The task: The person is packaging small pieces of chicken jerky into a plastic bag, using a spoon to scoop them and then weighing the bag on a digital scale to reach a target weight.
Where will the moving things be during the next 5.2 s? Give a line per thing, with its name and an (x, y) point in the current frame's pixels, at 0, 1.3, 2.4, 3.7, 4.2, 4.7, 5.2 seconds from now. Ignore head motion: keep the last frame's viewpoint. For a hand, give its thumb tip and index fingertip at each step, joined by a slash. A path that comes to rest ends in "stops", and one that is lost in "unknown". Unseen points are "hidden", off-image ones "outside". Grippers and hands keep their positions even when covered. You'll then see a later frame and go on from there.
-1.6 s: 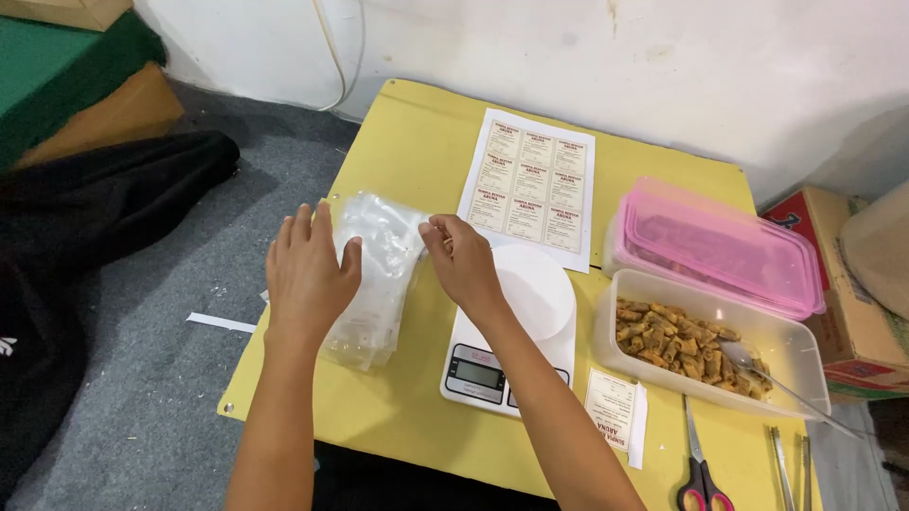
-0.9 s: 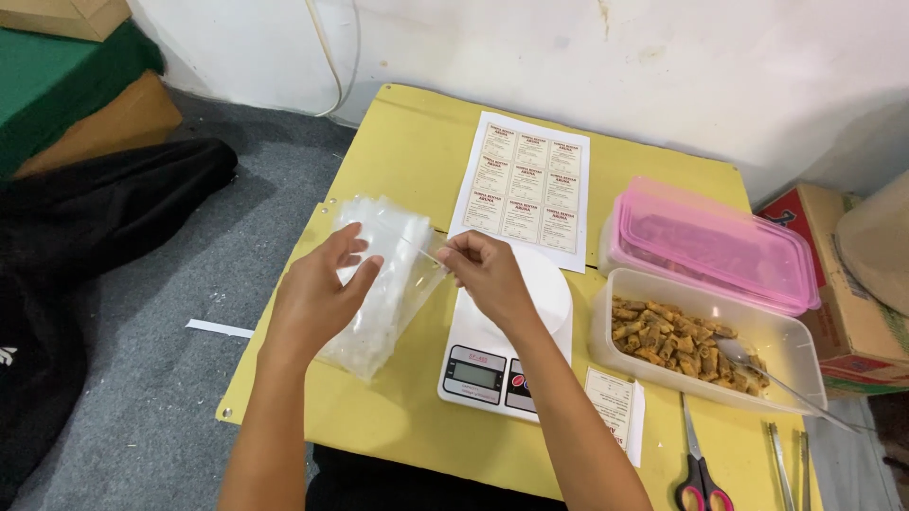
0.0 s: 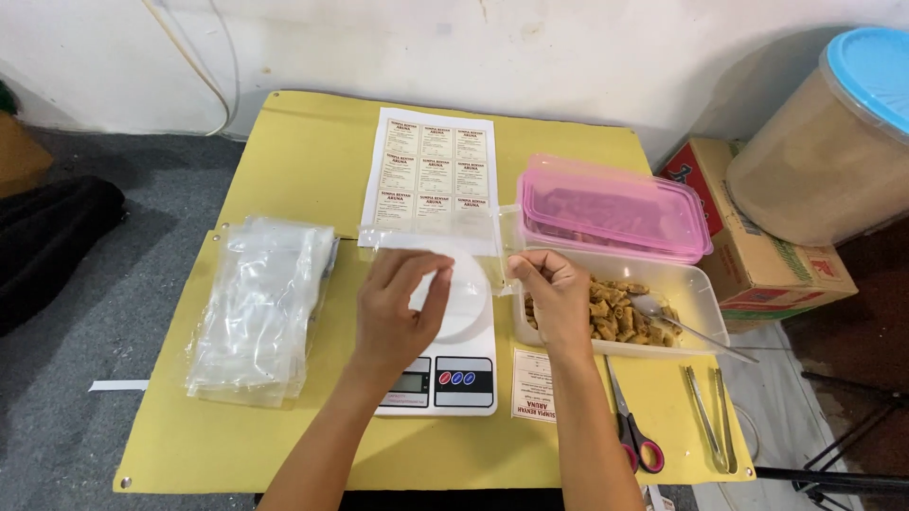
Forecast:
clear plastic bag: (438, 255) (480, 251) (474, 251) (476, 257) (476, 263) (467, 245) (416, 274)
left hand: (444, 270)/(451, 261) (486, 303)/(478, 252) (474, 283)/(479, 278) (470, 284)/(475, 293) (476, 297)/(475, 287) (495, 291)/(483, 261) (406, 271)/(420, 225)
right hand: (505, 258)/(507, 260) (474, 301)/(485, 271) (491, 279)/(492, 278) (507, 270)/(512, 268) (523, 267)/(527, 289) (529, 271)/(546, 246) (483, 301)/(494, 275)

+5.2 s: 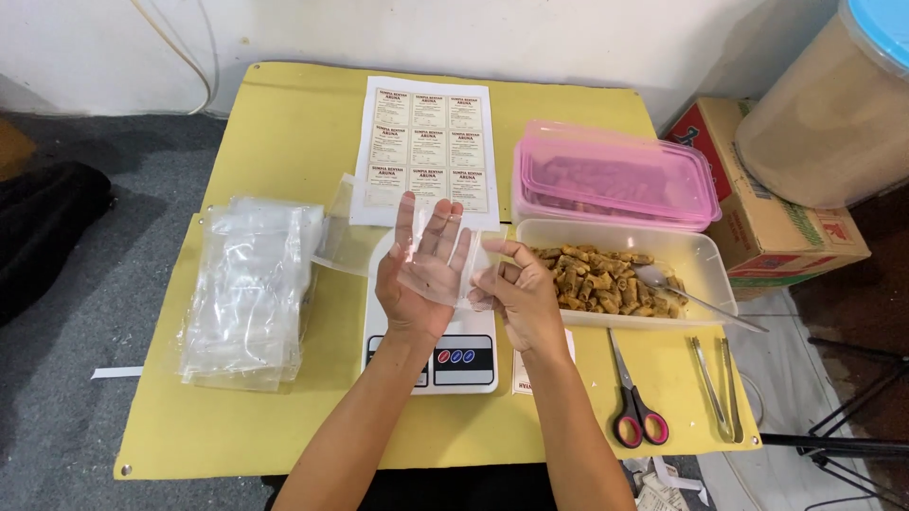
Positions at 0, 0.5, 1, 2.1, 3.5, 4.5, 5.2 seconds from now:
clear plastic bag: (405, 248) (402, 258) (439, 257) (429, 285) (434, 282) (441, 283) (443, 282)
metal spoon: (693, 298) (693, 298) (693, 298) (693, 298) (693, 298) (693, 298) (680, 282)
left hand: (393, 245)/(407, 196) (382, 245)/(407, 206) (429, 289)/(301, 244) (486, 329)/(477, 250) (484, 320)/(477, 255) stops
right hand: (475, 276)/(487, 248) (469, 283)/(478, 257) (495, 284)/(512, 250) (484, 307)/(489, 269) (542, 266)/(546, 252) (598, 271)/(600, 266) (712, 289)/(723, 282)

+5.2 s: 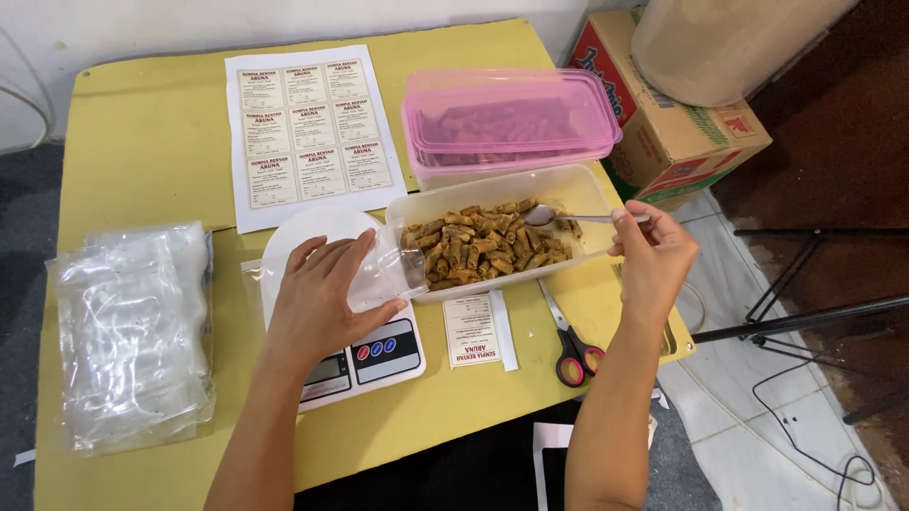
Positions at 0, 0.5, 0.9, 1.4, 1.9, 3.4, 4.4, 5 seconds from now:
clear plastic bag: (341, 277) (342, 275) (345, 273) (329, 275) stops
metal spoon: (582, 217) (567, 213) (549, 211) (478, 216) (461, 221) (447, 224) (490, 205) (420, 232)
left hand: (403, 303)/(377, 238) (403, 302)/(376, 235) (406, 295)/(380, 229) (393, 299)/(364, 233) stops
right hand: (618, 214)/(628, 206) (641, 173)/(621, 167) (618, 162)/(597, 158) (528, 174)/(512, 171) (524, 184)/(509, 183) (505, 192)/(491, 184) (568, 178)/(551, 172) (491, 203)/(475, 197)

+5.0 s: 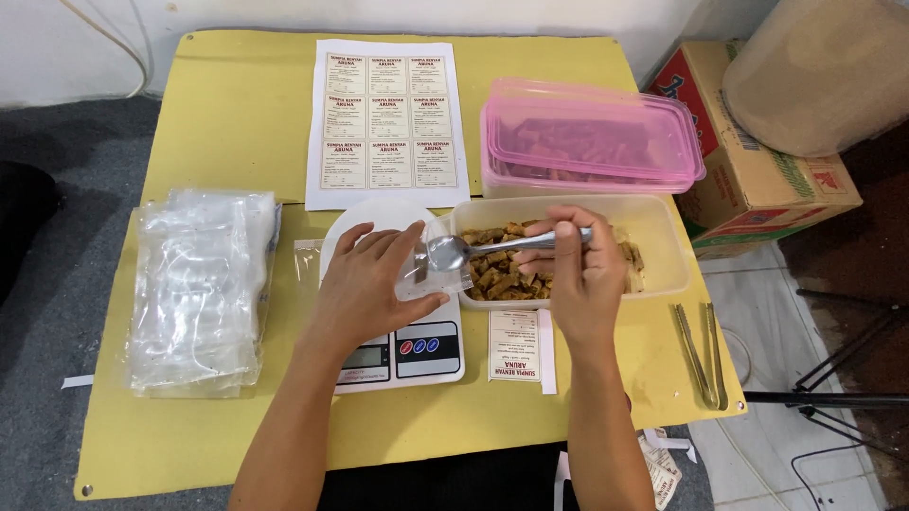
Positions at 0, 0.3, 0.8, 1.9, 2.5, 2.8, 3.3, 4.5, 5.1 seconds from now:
metal spoon: (508, 244) (538, 235) (537, 245) (526, 249) (612, 238) (590, 236) (573, 234) (527, 235) (566, 243)
right hand: (573, 224)/(555, 215) (623, 223)/(607, 206) (587, 219)/(590, 191) (580, 222)/(569, 203) (694, 224)/(690, 205) (660, 217)/(650, 198) (646, 215)/(634, 204) (612, 214)/(594, 196) (631, 212)/(635, 187)

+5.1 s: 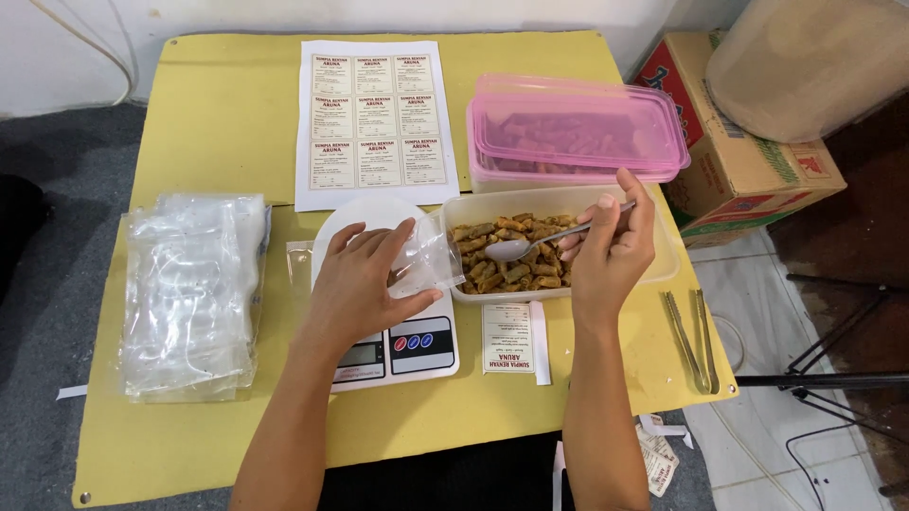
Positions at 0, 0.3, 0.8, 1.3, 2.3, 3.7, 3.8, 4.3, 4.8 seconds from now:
metal spoon: (554, 234) (552, 227) (537, 222) (531, 224) (540, 227) (518, 234) (520, 233) (553, 225) (557, 226)
right hand: (615, 201)/(619, 176) (601, 201)/(605, 180) (590, 201)/(579, 193) (588, 204)/(578, 195) (612, 202)/(599, 191) (569, 208)/(562, 189) (578, 208)/(568, 189) (620, 205)/(613, 192) (636, 203)/(628, 188)

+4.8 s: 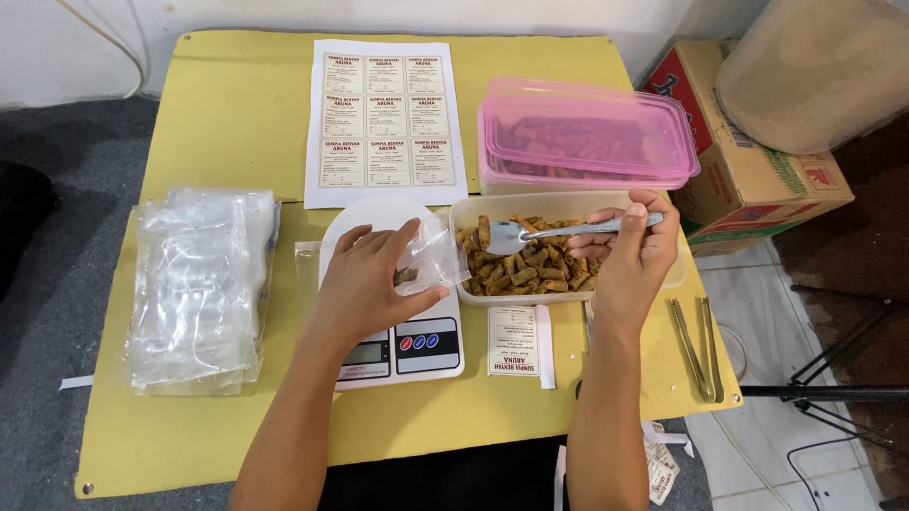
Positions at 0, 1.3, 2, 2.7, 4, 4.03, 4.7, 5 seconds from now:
metal spoon: (568, 230) (476, 252) (464, 254) (468, 254) (537, 233) (537, 232) (539, 225) (559, 223)
right hand: (648, 209)/(640, 195) (526, 228)/(516, 216) (508, 233)/(495, 230) (517, 226)/(504, 218) (599, 209)/(587, 196) (600, 209)/(588, 196) (604, 210)/(594, 203) (629, 211)/(621, 202)

